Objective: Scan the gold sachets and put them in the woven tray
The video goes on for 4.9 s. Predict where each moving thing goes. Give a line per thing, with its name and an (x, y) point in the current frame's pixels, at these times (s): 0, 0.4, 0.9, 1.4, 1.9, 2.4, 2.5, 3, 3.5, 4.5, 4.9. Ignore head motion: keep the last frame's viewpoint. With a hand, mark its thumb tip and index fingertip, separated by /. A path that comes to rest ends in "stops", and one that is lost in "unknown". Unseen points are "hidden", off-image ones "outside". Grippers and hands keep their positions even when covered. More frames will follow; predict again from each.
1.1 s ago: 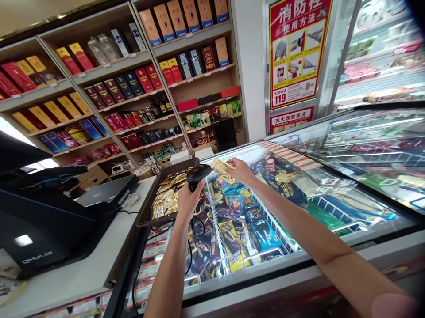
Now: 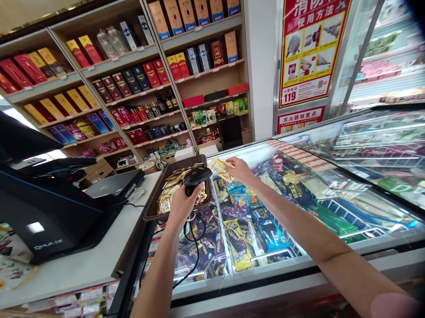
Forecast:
black corded barcode scanner: (195, 178) (185, 180) (184, 179) (240, 176) (309, 150) (308, 150) (303, 151) (311, 147) (300, 158) (291, 160) (225, 163)
gold foil sachet: (222, 170) (205, 177) (202, 184) (203, 181) (203, 181) (203, 181) (203, 181) (203, 181) (202, 181) (204, 182) (200, 180)
left hand: (202, 185)/(198, 194) (192, 187)/(189, 196) (192, 184)/(189, 193) unknown
right hand: (225, 167)/(225, 163) (211, 177)/(208, 172) (205, 184)/(205, 175) (243, 203)/(240, 182) (298, 160)/(300, 160) (299, 164)/(311, 156) (296, 166)/(309, 156) (298, 160)/(304, 157) (299, 163)/(288, 161) (299, 164)/(286, 165) (226, 185)/(227, 161)

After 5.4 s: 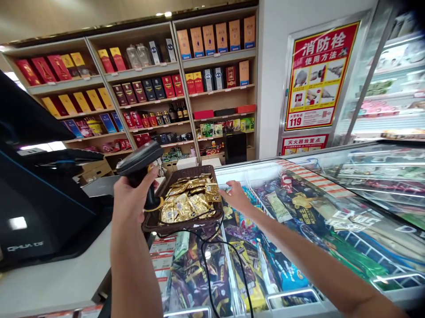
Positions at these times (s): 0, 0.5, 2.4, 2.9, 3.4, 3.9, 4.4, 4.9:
black corded barcode scanner: (140, 164) (164, 166) (207, 174) (201, 172) (191, 171) (181, 171) (179, 170) (208, 175)
gold foil sachet: (212, 192) (214, 188) (240, 170) (262, 172) (280, 179) (285, 184) stops
gold foil sachet: hidden hidden hidden hidden hidden hidden (199, 184) (250, 181)
left hand: (161, 168)/(155, 169) (176, 178)/(168, 175) (215, 182)/(210, 179) (211, 178)/(204, 179) (203, 179)/(196, 179) (190, 178)/(183, 180) (189, 178)/(184, 179) (217, 183)/(209, 187)
right hand: (220, 189)/(225, 184) (212, 199)/(222, 189) (244, 170)/(244, 170) (266, 173)/(267, 173) (289, 181)/(293, 181) (226, 177)/(229, 176) (205, 186)/(209, 183) (250, 186)/(255, 186)

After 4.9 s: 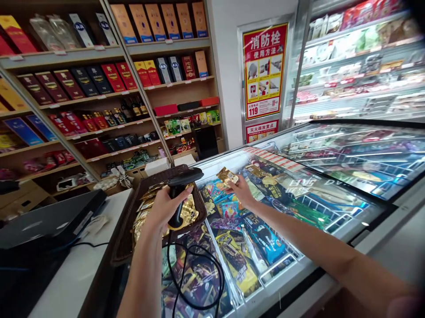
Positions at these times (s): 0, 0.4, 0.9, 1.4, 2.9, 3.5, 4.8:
black corded barcode scanner: (183, 182) (197, 184) (201, 184) (196, 183) (149, 185) (184, 183) (184, 182)
gold foil sachet: (227, 177) (229, 176) (230, 176) (233, 173) (250, 175) stops
gold foil sachet: hidden hidden hidden hidden (174, 193) (227, 180) hidden
left hand: (194, 189)/(187, 194) (207, 193)/(198, 199) (210, 194)/(202, 199) (207, 193)/(199, 196) (162, 193)/(156, 198) (194, 193)/(189, 194) (196, 193)/(189, 192)
right hand: (227, 181)/(231, 180) (232, 181)/(234, 179) (232, 182)/(234, 179) (237, 178)/(238, 177) (172, 200)/(176, 191) (230, 182)/(233, 184) unknown

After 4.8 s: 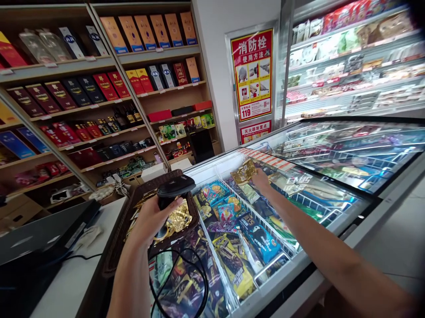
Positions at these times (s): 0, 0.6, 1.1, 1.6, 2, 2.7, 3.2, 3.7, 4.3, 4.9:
black corded barcode scanner: (173, 189) (135, 196) (127, 199) (160, 186) (176, 188) (184, 191) (176, 190) (125, 204) (125, 202) (148, 193)
gold foil sachet: hidden hidden (171, 218) (211, 188) (218, 181) (220, 179) (235, 181) (234, 184) stops
gold foil sachet: hidden hidden hidden hidden hidden hidden hidden hidden (176, 215) (205, 169)
left hand: (185, 199)/(180, 198) (148, 204)/(143, 208) (139, 205)/(137, 209) (171, 196)/(169, 196) (186, 196)/(181, 200) (193, 199)/(187, 205) (186, 199)/(181, 203) (141, 208)/(137, 212) (139, 207)/(137, 213) (162, 201)/(158, 205)

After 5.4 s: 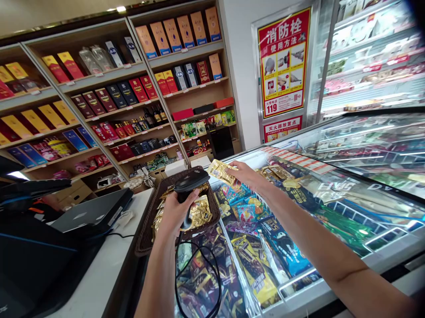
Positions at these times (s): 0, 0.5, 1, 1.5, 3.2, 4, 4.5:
black corded barcode scanner: (190, 184) (192, 184) (192, 185) (181, 185) (186, 190) (198, 190) (204, 194)
gold foil sachet: (222, 171) (221, 174) (222, 174) (242, 175) hidden hidden hidden
left hand: (200, 191)/(196, 195) (203, 190)/(198, 193) (203, 191)/(197, 195) (191, 193)/(185, 195) (196, 196)/(190, 200) (207, 199)/(201, 203) (212, 205)/(202, 208)
right hand: (224, 170)/(226, 171) (220, 172)/(225, 173) (222, 172)/(225, 173) (243, 176)/(246, 175) unknown

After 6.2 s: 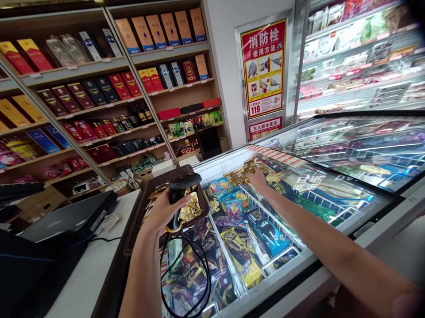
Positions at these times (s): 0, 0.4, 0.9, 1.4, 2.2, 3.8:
black corded barcode scanner: (183, 185) (160, 186) (146, 190) (152, 186) (177, 186) (174, 185)
gold foil sachet: hidden hidden (181, 212) (196, 182) (215, 176) (239, 163)
left hand: (193, 197)/(186, 195) (170, 194)/(165, 196) (156, 195)/(153, 200) (162, 190)/(158, 197) (187, 193)/(179, 201) (185, 196)/(175, 200)
right hand: (245, 174)/(246, 171) (256, 177)/(261, 165) (185, 224)/(185, 207) (196, 183)/(198, 182) (213, 178)/(216, 175) (242, 163)/(244, 160)

